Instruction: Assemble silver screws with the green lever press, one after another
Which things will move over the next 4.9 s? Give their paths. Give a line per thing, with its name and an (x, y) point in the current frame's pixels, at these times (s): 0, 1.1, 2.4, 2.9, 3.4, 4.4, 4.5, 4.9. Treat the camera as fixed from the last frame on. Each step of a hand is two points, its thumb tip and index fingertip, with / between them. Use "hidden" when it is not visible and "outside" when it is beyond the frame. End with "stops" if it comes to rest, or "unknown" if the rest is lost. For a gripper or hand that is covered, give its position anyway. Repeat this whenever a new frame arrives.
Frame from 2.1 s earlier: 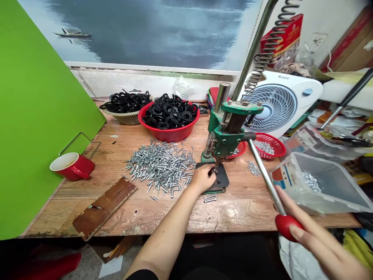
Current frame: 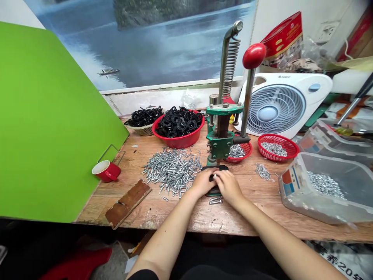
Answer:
silver screw: (214, 176) (224, 201) stops
silver screw: hidden hidden hidden hidden (182, 170) (208, 172) (209, 172) (211, 170)
left hand: (216, 180)/(219, 169) (215, 175)/(215, 166) (215, 177)/(215, 166) (188, 180)/(187, 176) (185, 171)/(185, 170) (207, 171)/(208, 170) (207, 171)/(208, 170) (210, 168)/(210, 167)
right hand: (217, 176)/(214, 173) (232, 194)/(229, 196) (235, 152)/(233, 149) (230, 148)/(231, 148) (224, 176)/(220, 174) (216, 175)/(215, 175) (216, 175)/(215, 176) (219, 176)/(215, 169)

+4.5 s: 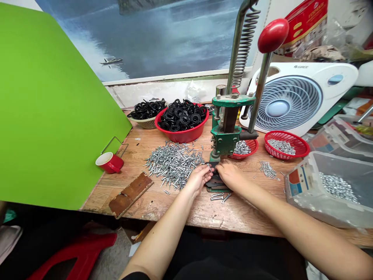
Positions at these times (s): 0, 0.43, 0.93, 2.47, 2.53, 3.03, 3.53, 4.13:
press lever with red knob: (263, 72) (263, 72) (263, 72) hidden (288, 192) (248, 161) (302, 129) (256, 73)
silver screw: (211, 168) (213, 167) (219, 166) (220, 169) (220, 168) (221, 169) (218, 169) (217, 168)
left hand: (210, 167)/(211, 166) (213, 164)/(213, 163) (220, 164)/(220, 161) (222, 172)/(224, 165) (223, 172)/(224, 166) (222, 171)/(223, 165) (223, 174)/(221, 170) (219, 174)/(218, 164)
right hand: (218, 171)/(217, 172) (222, 173)/(218, 165) (221, 172)/(220, 165) unknown

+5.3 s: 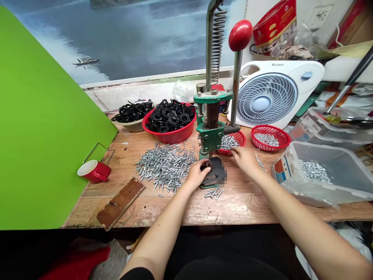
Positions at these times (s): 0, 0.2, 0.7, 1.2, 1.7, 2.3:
silver screw: hidden hidden hidden hidden (184, 180) (196, 172)
left hand: (210, 169)/(209, 161) (207, 171)/(206, 158) (201, 181)/(196, 170) (185, 182)/(186, 178) (186, 186)/(187, 183) (197, 174)/(198, 172)
right hand: (233, 152)/(230, 151) (225, 148)/(224, 144) (224, 163)/(226, 168) (228, 151)/(227, 151) (222, 143)/(225, 146) (211, 169)/(208, 168)

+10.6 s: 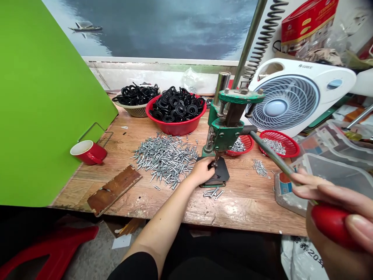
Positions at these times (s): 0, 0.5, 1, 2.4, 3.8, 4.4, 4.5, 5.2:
press lever with red knob: hidden (258, 180) (242, 156) (277, 60) stops
silver screw: (214, 163) (214, 165) (214, 166) (211, 164) (217, 180) (213, 192) stops
left hand: (214, 168)/(218, 159) (212, 167)/(218, 160) (212, 167)/(217, 160) (216, 168)/(215, 166) (224, 192)/(223, 179) (217, 196)/(219, 190) (212, 194)/(214, 188) (193, 161)/(193, 160)

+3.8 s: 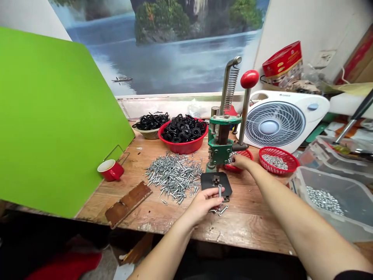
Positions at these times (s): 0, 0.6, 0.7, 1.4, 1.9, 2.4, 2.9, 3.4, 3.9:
silver screw: (220, 191) (218, 205) stops
silver screw: hidden hidden hidden (197, 170) (201, 178) (202, 176) (216, 176) stops
left hand: (224, 199)/(224, 189) (220, 208)/(222, 202) (216, 206)/(218, 201) (199, 175)/(198, 175) (201, 176)/(202, 175) (202, 175)/(203, 173) (216, 172)/(217, 171) (216, 174)/(218, 170) (217, 175)/(218, 172)

